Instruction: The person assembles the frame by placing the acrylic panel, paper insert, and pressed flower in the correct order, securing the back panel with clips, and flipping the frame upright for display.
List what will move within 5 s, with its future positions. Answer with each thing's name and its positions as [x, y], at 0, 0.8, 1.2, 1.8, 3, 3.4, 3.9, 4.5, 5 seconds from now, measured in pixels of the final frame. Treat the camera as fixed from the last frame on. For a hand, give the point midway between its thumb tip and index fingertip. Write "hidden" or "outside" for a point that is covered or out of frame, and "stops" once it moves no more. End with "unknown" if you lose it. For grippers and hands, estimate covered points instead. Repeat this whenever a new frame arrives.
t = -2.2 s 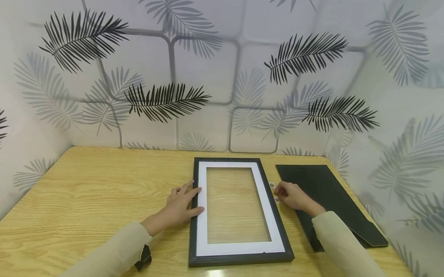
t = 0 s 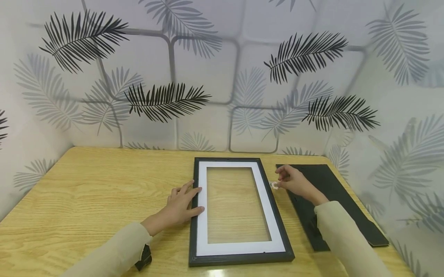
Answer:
small pale pink pressed flower: [275, 185] [248, 184] [235, 183] [221, 182] stops
right hand: [274, 175] [248, 174] [235, 173] [222, 172] [227, 168] [238, 167] [256, 167] [268, 172] [271, 174]

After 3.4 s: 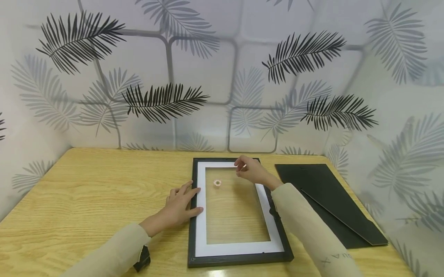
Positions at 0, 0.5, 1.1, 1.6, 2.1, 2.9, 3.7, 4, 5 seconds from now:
right hand: [237, 167] [255, 167] [267, 172] [270, 174] stops

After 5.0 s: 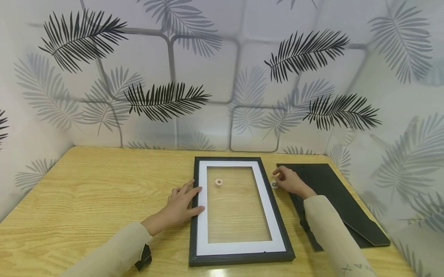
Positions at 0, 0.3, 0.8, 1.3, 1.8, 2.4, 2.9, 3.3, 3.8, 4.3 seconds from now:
white pressed flower with dark center: [274, 185] [275, 184] [275, 183] [275, 177] [266, 176] [251, 179] [240, 181] stops
right hand: [272, 174] [273, 173] [273, 173] [274, 168] [264, 167] [249, 170] [240, 171] [238, 171] [241, 169] [254, 168]

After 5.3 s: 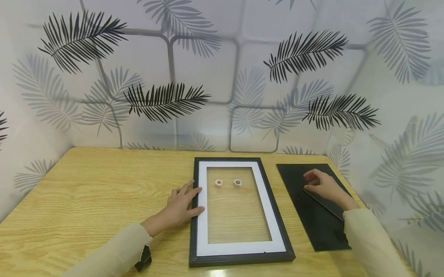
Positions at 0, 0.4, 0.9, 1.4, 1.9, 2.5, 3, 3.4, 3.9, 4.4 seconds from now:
black back panel with stand: [325, 203] [325, 203] [325, 203] [325, 203] [325, 203] [326, 203] [325, 201] [324, 201] [323, 201] [323, 195]
right hand: [299, 178] [316, 185] [327, 194] [329, 197] [329, 201] [329, 199] [330, 197] [329, 195] [329, 195] [326, 189]

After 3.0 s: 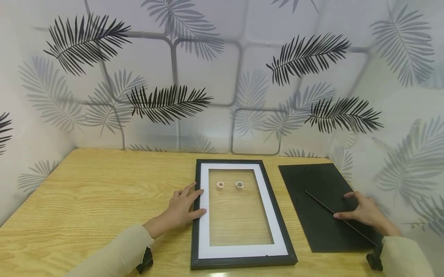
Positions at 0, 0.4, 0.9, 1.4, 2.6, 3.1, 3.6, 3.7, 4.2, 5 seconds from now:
black back panel with stand: [327, 204] [326, 204] [326, 204] [326, 198] [280, 196] [261, 203] [246, 207] [244, 208] [240, 210] [238, 205]
right hand: [332, 200] [331, 198] [331, 198] [329, 192] [288, 190] [272, 195] [260, 200] [258, 201] [253, 202] [252, 198]

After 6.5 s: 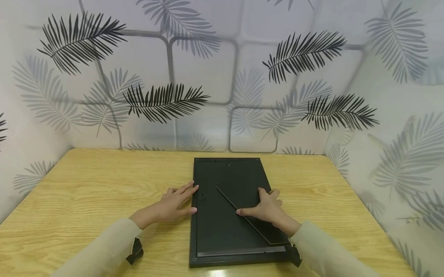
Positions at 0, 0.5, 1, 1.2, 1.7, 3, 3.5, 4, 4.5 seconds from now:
right hand: [249, 194] [248, 195] [248, 197] [246, 198] [255, 188] [259, 189] stops

